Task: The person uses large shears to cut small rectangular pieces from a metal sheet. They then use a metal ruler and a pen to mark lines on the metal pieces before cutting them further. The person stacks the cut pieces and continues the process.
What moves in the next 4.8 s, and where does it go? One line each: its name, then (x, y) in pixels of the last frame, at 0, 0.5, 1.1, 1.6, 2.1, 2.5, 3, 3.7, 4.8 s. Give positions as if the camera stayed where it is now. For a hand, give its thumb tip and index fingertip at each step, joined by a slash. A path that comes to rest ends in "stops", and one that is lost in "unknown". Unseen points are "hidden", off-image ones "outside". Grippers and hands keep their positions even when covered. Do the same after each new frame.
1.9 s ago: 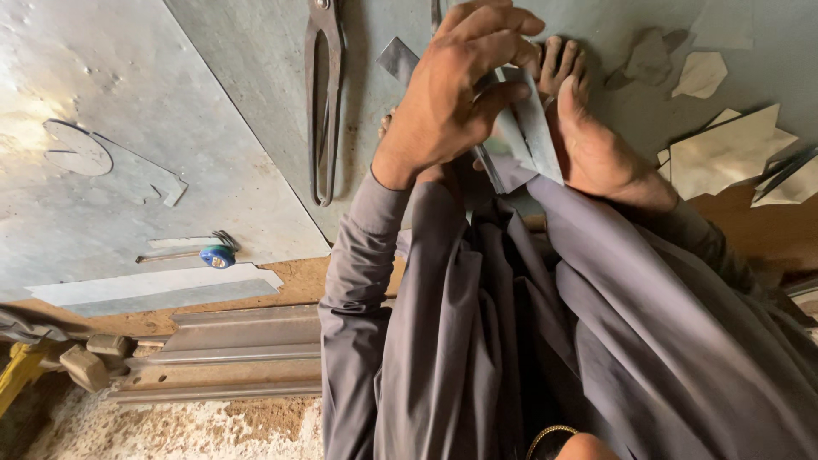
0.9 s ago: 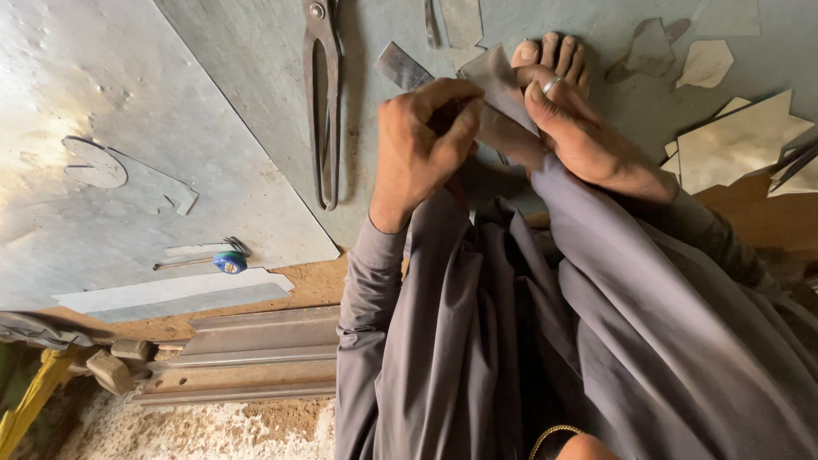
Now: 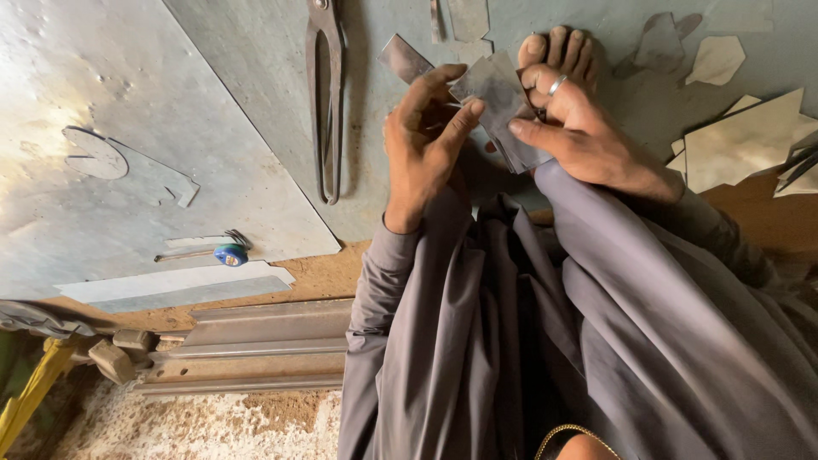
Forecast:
stack of cut metal pieces: (504, 110) (507, 115) (513, 148) (520, 141) (519, 142) (520, 143) (516, 130) (506, 120) (514, 104)
left hand: (477, 103)/(457, 68) (496, 112)/(477, 67) (520, 152)/(501, 74) (510, 152)/(500, 71) (543, 143)/(503, 64) (538, 145)/(495, 65) (483, 131)/(476, 84) (496, 134)/(471, 103) (522, 138)/(482, 86)
right hand: (516, 129)/(507, 92) (500, 142)/(513, 82) (511, 188)/(499, 165) (540, 169)/(542, 160) (537, 172)/(503, 135) (542, 170)/(505, 132) (536, 158)/(506, 107) (523, 163)/(497, 93) (525, 157)/(507, 112)

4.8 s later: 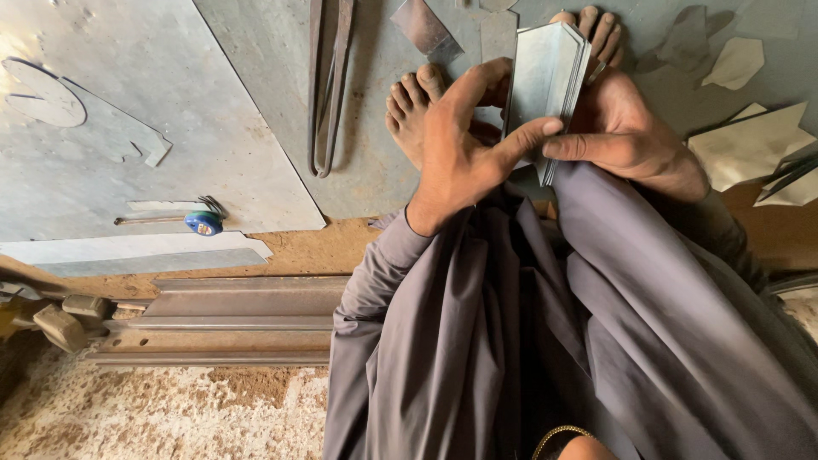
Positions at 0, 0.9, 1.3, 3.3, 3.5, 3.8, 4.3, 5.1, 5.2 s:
stack of cut metal pieces: (547, 92) (553, 95) (549, 92) hidden hidden hidden outside outside outside
small shiny rectangular metal piece: (426, 28) (426, 28) (426, 28) (436, 46) (441, 41) (445, 51) (429, 47) (396, 40) (396, 40)
left hand: (555, 130)/(514, 69) (535, 120)/(512, 63) (523, 114)/(519, 74) (444, 73)/(430, 51) (438, 66)/(424, 40) (420, 65)/(428, 17) (413, 67)/(401, 55) (477, 97)/(453, 19) (477, 97)/(457, 21)
right hand: (551, 151)/(534, 100) (565, 145)/(547, 66) (549, 145)/(534, 90) unknown

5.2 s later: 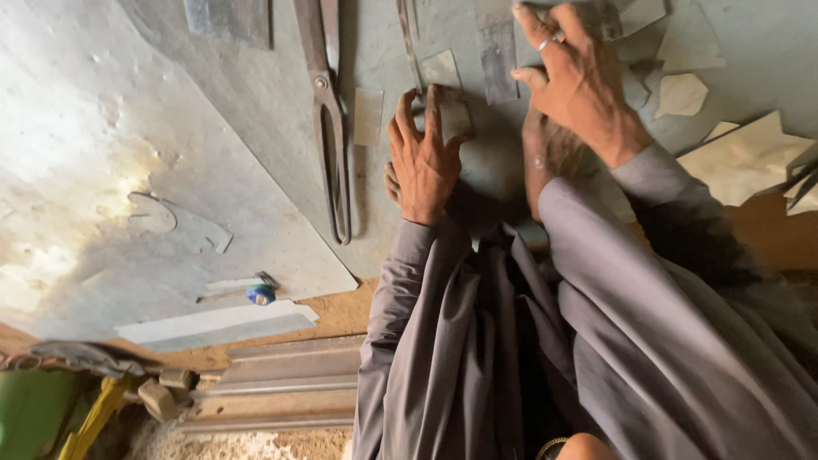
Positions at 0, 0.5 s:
left hand: (464, 138)/(430, 86) (460, 114)/(426, 99)

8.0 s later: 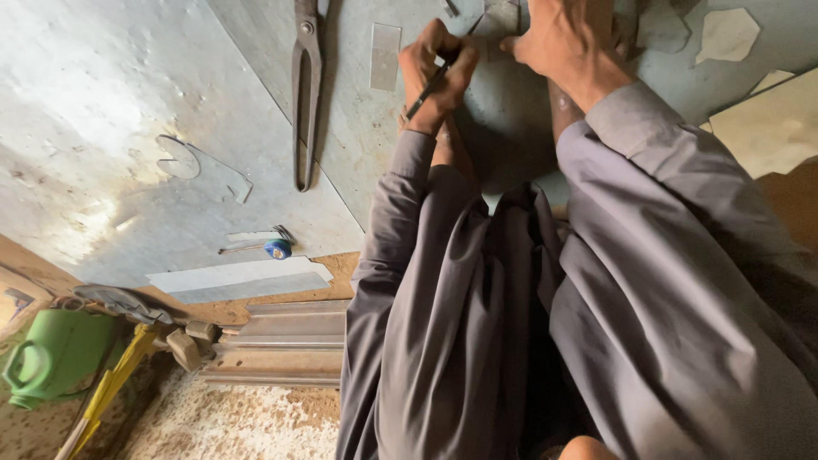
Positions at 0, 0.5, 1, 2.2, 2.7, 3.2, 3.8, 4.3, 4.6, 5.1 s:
dark marking pen: (441, 72) (461, 63) (484, 69) outside outside outside (449, 12) outside outside outside
long rectangular metal piece: hidden (501, 9) (502, 12) (491, 3) outside outside (473, 4) outside outside outside
left hand: (468, 39)/(449, 50) (495, 28)/(477, 33) (508, 36)/(493, 45) (462, 19)/(446, 27) outside outside (466, 25)/(450, 24) (494, 11)/outside (498, 20)/outside (498, 6)/outside

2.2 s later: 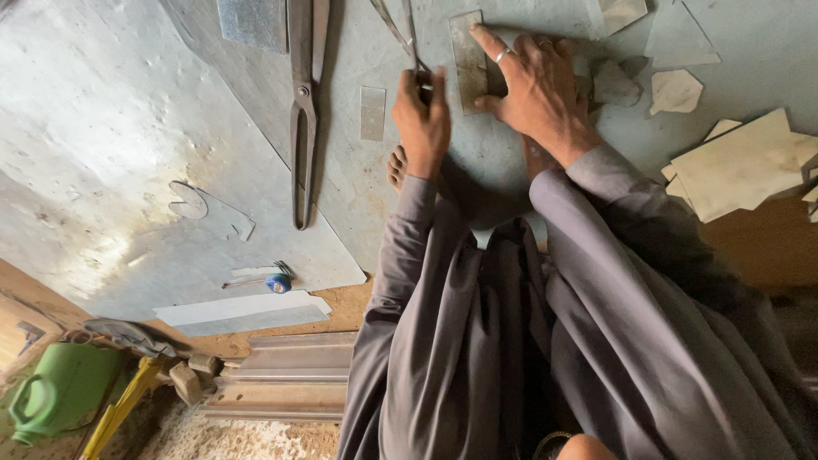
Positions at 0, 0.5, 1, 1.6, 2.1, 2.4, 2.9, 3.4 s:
dark marking pen: (414, 51) (416, 17) (368, 34) (431, 67) (447, 43) (450, 41) (445, 43) (443, 45)
long rectangular metal piece: (468, 61) (455, 45) (430, 44) (453, 61) (467, 48) (471, 49) stops
left hand: (443, 72)/(429, 79) (442, 25)/(410, 6) (394, 28)/(386, 45) (447, 78)/(433, 77) (471, 66)/(439, 25) (476, 73)/(443, 20) (475, 61)/(447, 24) (477, 59)/(450, 27)

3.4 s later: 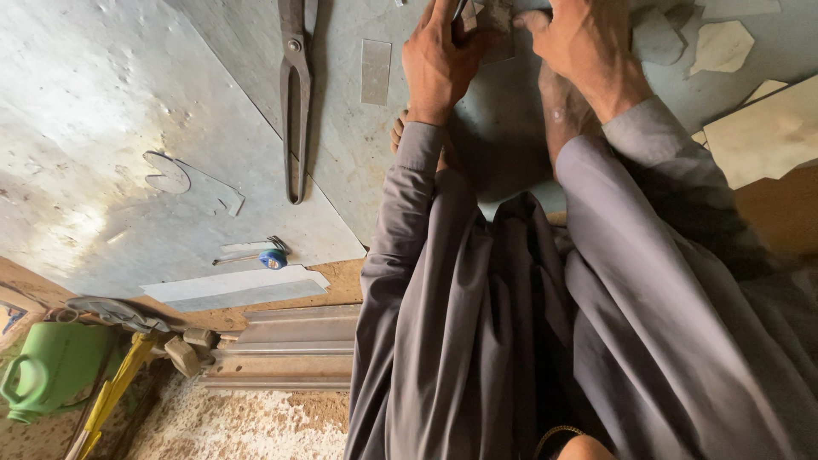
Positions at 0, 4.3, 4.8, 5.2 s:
small grey metal template: (496, 45) (478, 74) stops
dark marking pen: (459, 11) (452, 93) (463, 66) (478, 68)
left hand: (496, 29)/outside (477, 63)/(469, 67) (496, 36)/(488, 40) (498, 44)/(494, 48)

